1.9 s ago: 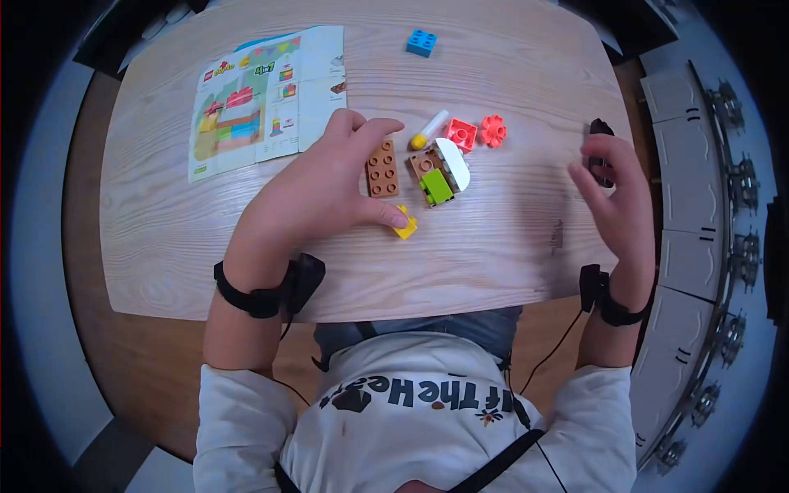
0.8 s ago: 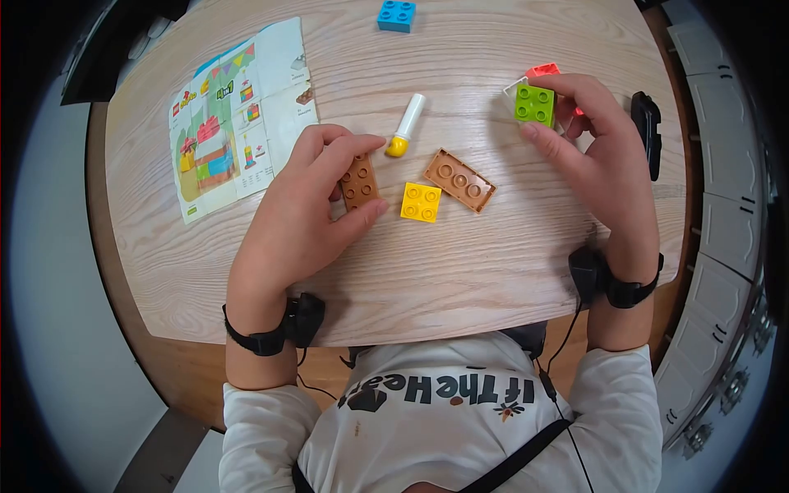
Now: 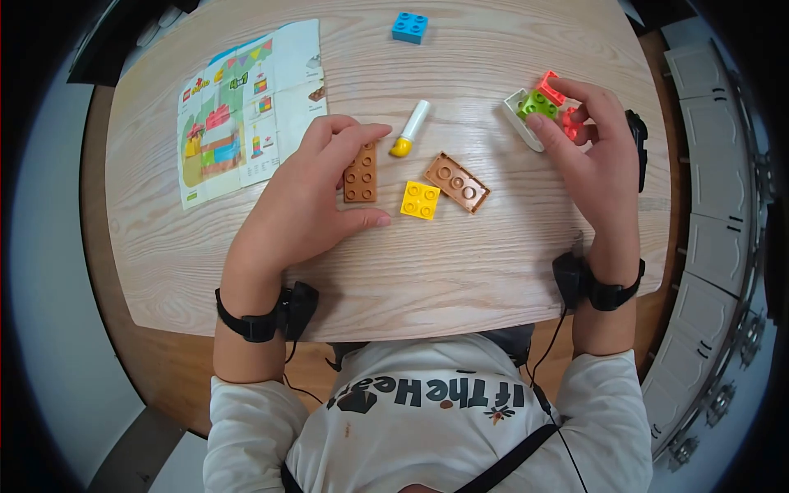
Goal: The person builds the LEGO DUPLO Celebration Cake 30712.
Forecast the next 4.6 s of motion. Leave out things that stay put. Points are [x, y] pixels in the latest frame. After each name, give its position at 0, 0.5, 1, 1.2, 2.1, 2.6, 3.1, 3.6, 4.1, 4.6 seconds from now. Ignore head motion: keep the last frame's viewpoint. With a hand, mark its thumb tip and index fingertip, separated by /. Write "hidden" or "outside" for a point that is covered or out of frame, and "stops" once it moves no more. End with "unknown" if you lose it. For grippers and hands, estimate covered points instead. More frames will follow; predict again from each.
brown 2x4 plate: [457, 182] [465, 183] [481, 162] [473, 160] [475, 145] [473, 148] [471, 151] stops
left hand: [377, 213]/[387, 133] [382, 200]/[381, 126] [367, 190]/[378, 127] [379, 200]/[380, 132] [380, 197]/[379, 134] stops
right hand: [531, 120]/[547, 85] [455, 221]/[434, 170] [491, 178]/[453, 129] [486, 177]/[451, 138] [480, 179]/[457, 136] [475, 181]/[455, 139] [475, 184]/[454, 144] stops

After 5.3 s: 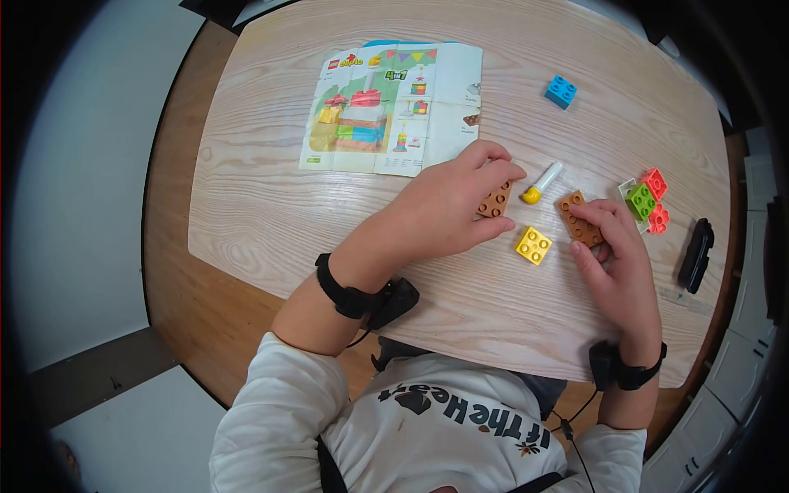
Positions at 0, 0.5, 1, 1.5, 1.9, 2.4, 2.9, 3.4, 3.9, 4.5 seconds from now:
brown 2x4 plate: [497, 195] [497, 196] [496, 196] [497, 196] [498, 196] [504, 195] [500, 194] [498, 182] [497, 174] [498, 174]
brown 2x4 plate: [581, 219] [581, 220] [580, 220] [584, 220] [537, 273] [575, 233] [578, 221] [559, 247] stops
yellow 2x2 brick: [533, 245] [533, 245] [533, 245] [533, 245] [532, 240] [551, 193] stops
white candle with yellow flame: [542, 182] [542, 182] [542, 182] [542, 182] [542, 182] [542, 182] [542, 182] [542, 182] [543, 164] [541, 166]
left hand: [504, 227]/[518, 178] [505, 226]/[519, 176] [505, 227]/[518, 176] [503, 226]/[520, 177] [502, 224]/[521, 178] [503, 225]/[526, 177] [497, 218]/[525, 170] [503, 208]/[524, 161] [504, 217]/[526, 171] [503, 214]/[526, 168]
right hand: [578, 248]/[575, 211] [577, 248]/[575, 210] [576, 250]/[574, 211] [587, 248]/[575, 211] [554, 297]/[530, 280] [576, 261]/[568, 218] [585, 246]/[578, 206] [579, 254]/[571, 218] [571, 256]/[569, 209] [561, 261]/[566, 202]

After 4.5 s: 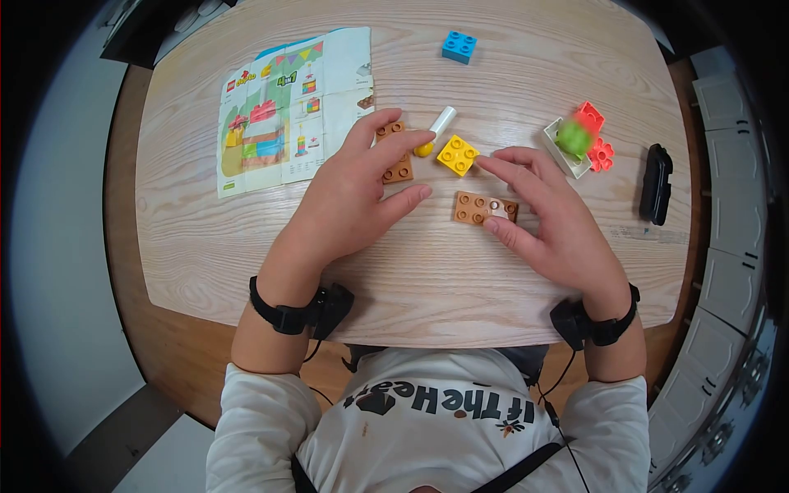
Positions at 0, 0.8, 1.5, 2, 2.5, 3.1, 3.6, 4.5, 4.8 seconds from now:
yellow 2x2 brick: [457, 155] [466, 158] [498, 180] stops
white candle with yellow flame: [436, 131] [437, 153] [415, 147] [414, 148] [416, 150] [435, 147] [433, 151] [416, 159] [416, 159]
left hand: [417, 191]/[429, 136] [418, 191]/[422, 149] [423, 202]/[435, 160] [418, 195]/[422, 161] [417, 194]/[427, 159] [418, 199]/[441, 154] [419, 202]/[441, 160] [420, 203]/[427, 167] [420, 203]/[427, 167]
right hand: [491, 226]/[481, 161] [491, 218]/[482, 159] [498, 205]/[511, 178] [499, 202]/[519, 189] stops

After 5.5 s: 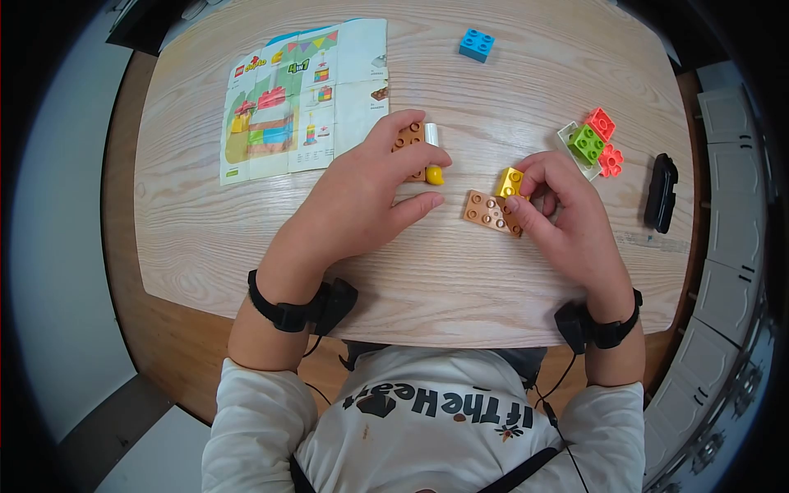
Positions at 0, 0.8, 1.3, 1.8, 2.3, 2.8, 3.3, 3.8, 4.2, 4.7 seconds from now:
brown 2x4 plate: [409, 150] [409, 150] [409, 150] [409, 150] [409, 150] [409, 150] [409, 150] [415, 151] [416, 156] [425, 171]
brown 2x4 plate: [494, 213] [494, 213] [494, 213] [494, 213] [494, 213] [494, 213] [494, 213] [495, 214] [495, 212] [501, 196]
yellow 2x2 brick: [512, 185] [512, 185] [511, 185] [511, 185] [511, 185] [511, 185] [511, 185] [515, 185] [507, 180] [507, 166]
white candle with yellow flame: [433, 153] [433, 153] [433, 153] [434, 153] [433, 153] [433, 153] [433, 153] [433, 152] [438, 153] [451, 158]
left hand: [433, 200]/[442, 163] [432, 199]/[441, 163] [431, 199]/[442, 163] [431, 199]/[442, 163] [431, 200]/[442, 164] [432, 201]/[441, 164] [432, 201]/[441, 164] [426, 193]/[442, 163] [425, 191]/[445, 159] [428, 202]/[459, 157]
right hand: [513, 203]/[527, 191] [513, 205]/[527, 192] [514, 203]/[527, 192] [514, 202]/[528, 194] [513, 204]/[527, 193] [512, 203]/[527, 193] [513, 203]/[530, 193] [511, 208]/[529, 192] [506, 231]/[517, 186] [512, 218]/[513, 169]

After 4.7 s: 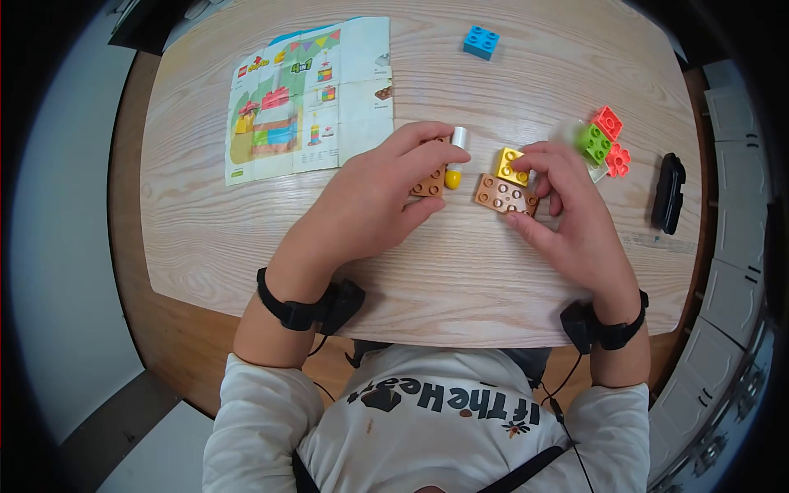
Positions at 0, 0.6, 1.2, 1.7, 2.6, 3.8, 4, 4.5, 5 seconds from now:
brown 2x4 plate: [429, 173] [439, 183] [442, 182] [439, 184] hidden [439, 184] stops
white candle with yellow flame: [456, 158] [471, 164] stops
left hand: [433, 202]/[464, 157] [443, 209]/[470, 165] stops
right hand: [518, 218]/[519, 169] [520, 209]/[518, 155] [520, 206]/[519, 159] stops

